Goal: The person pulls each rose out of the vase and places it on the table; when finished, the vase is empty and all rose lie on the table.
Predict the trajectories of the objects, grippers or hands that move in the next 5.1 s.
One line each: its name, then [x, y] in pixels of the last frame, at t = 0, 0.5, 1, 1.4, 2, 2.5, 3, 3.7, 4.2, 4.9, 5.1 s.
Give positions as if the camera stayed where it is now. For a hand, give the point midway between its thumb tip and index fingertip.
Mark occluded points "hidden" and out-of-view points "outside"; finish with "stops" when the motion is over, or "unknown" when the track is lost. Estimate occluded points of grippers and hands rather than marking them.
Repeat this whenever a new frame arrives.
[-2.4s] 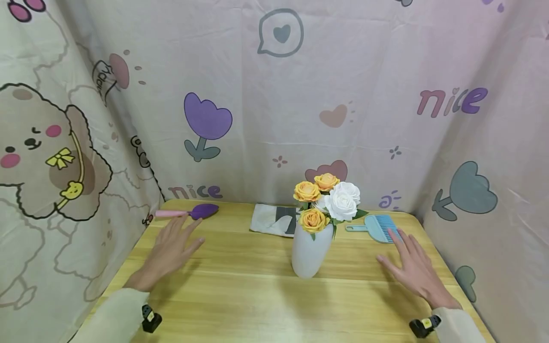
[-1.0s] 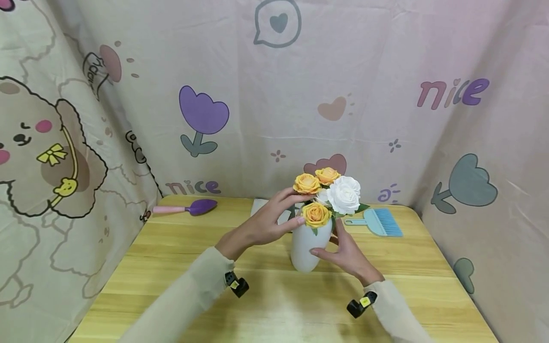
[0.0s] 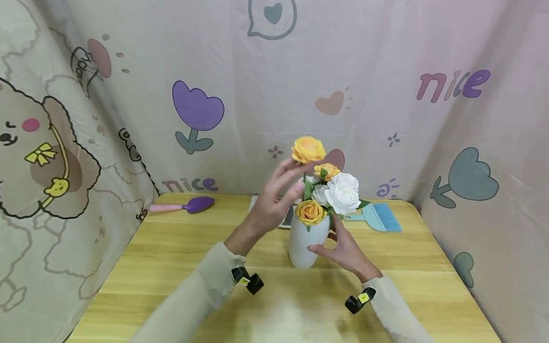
yellow rose: [308, 152] [299, 147] [300, 154] [271, 123] [181, 96] [192, 174] [177, 216] [167, 225] stops
yellow rose: [310, 212] [310, 212] [310, 212] [310, 212] [310, 212] [310, 212] [310, 212] [310, 212] [310, 212] [314, 213] [321, 210]
left hand: [303, 177] [296, 172] [300, 187] [285, 156] [209, 137] [183, 207] [154, 244] [149, 245] [211, 212] [300, 242] [310, 239]

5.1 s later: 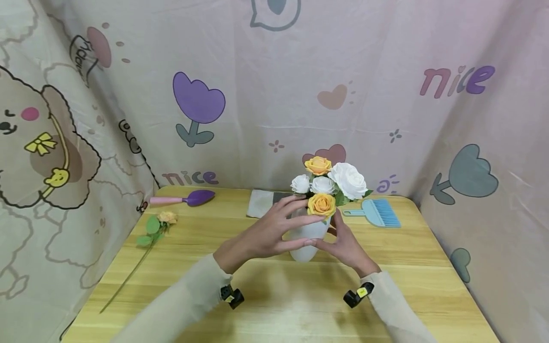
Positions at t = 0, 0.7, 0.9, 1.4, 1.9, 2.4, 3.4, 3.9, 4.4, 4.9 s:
yellow rose: [322, 205] [301, 162] [278, 137] [289, 147] [273, 132] [214, 99] [188, 172] [196, 207] [194, 216] [194, 221]
left hand: [310, 234] [301, 187] [286, 165] [287, 166] [274, 154] [220, 120] [185, 196] [185, 232] [182, 241] [181, 241]

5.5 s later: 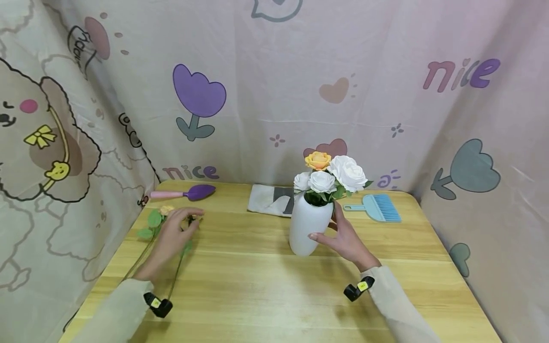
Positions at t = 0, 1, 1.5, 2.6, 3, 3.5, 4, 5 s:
white rose: [302, 182] [303, 180] [306, 177] [272, 138] [269, 136] [202, 116] [211, 152] [229, 212]
left hand: [194, 218] [295, 200] [305, 194] [284, 154] [282, 154] [228, 136] [217, 178] [217, 234]

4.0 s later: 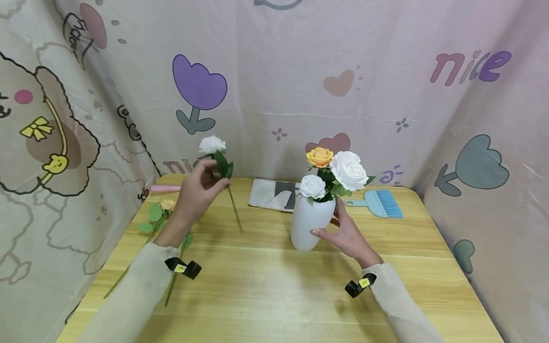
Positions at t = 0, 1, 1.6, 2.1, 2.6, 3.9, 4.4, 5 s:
white rose: [212, 147] [229, 207] [225, 210] [226, 211] hidden [226, 211] stops
white rose: [312, 187] [312, 187] [312, 187] [312, 187] [312, 187] [270, 122] [190, 97] [215, 142]
left hand: [218, 173] [218, 230] [215, 232] [215, 230] [262, 206] [281, 146] [214, 119] [219, 171]

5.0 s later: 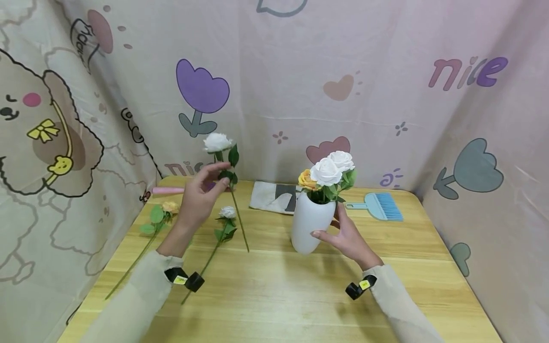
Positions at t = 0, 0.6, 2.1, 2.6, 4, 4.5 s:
white rose: [218, 144] [250, 204] [254, 218] stops
yellow rose: [307, 178] [307, 178] [307, 178] [307, 178] [282, 134] [249, 123]
left hand: [222, 173] [242, 229] [259, 215] [296, 200] [291, 155] [269, 142]

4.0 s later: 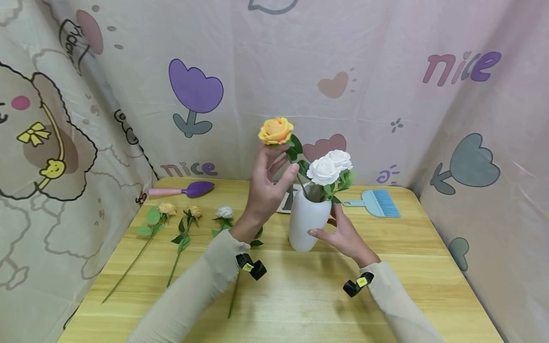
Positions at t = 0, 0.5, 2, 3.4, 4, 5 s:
yellow rose: [276, 132] [243, 122] [273, 204] [282, 220] hidden hidden
white rose: [323, 171] [323, 171] [323, 171] [323, 171] [323, 171] [308, 183]
left hand: [286, 154] [263, 141] [270, 233] [298, 206] [308, 205] [308, 207]
right hand: [312, 213] [312, 213] [316, 214] [316, 213] [319, 211] [321, 190]

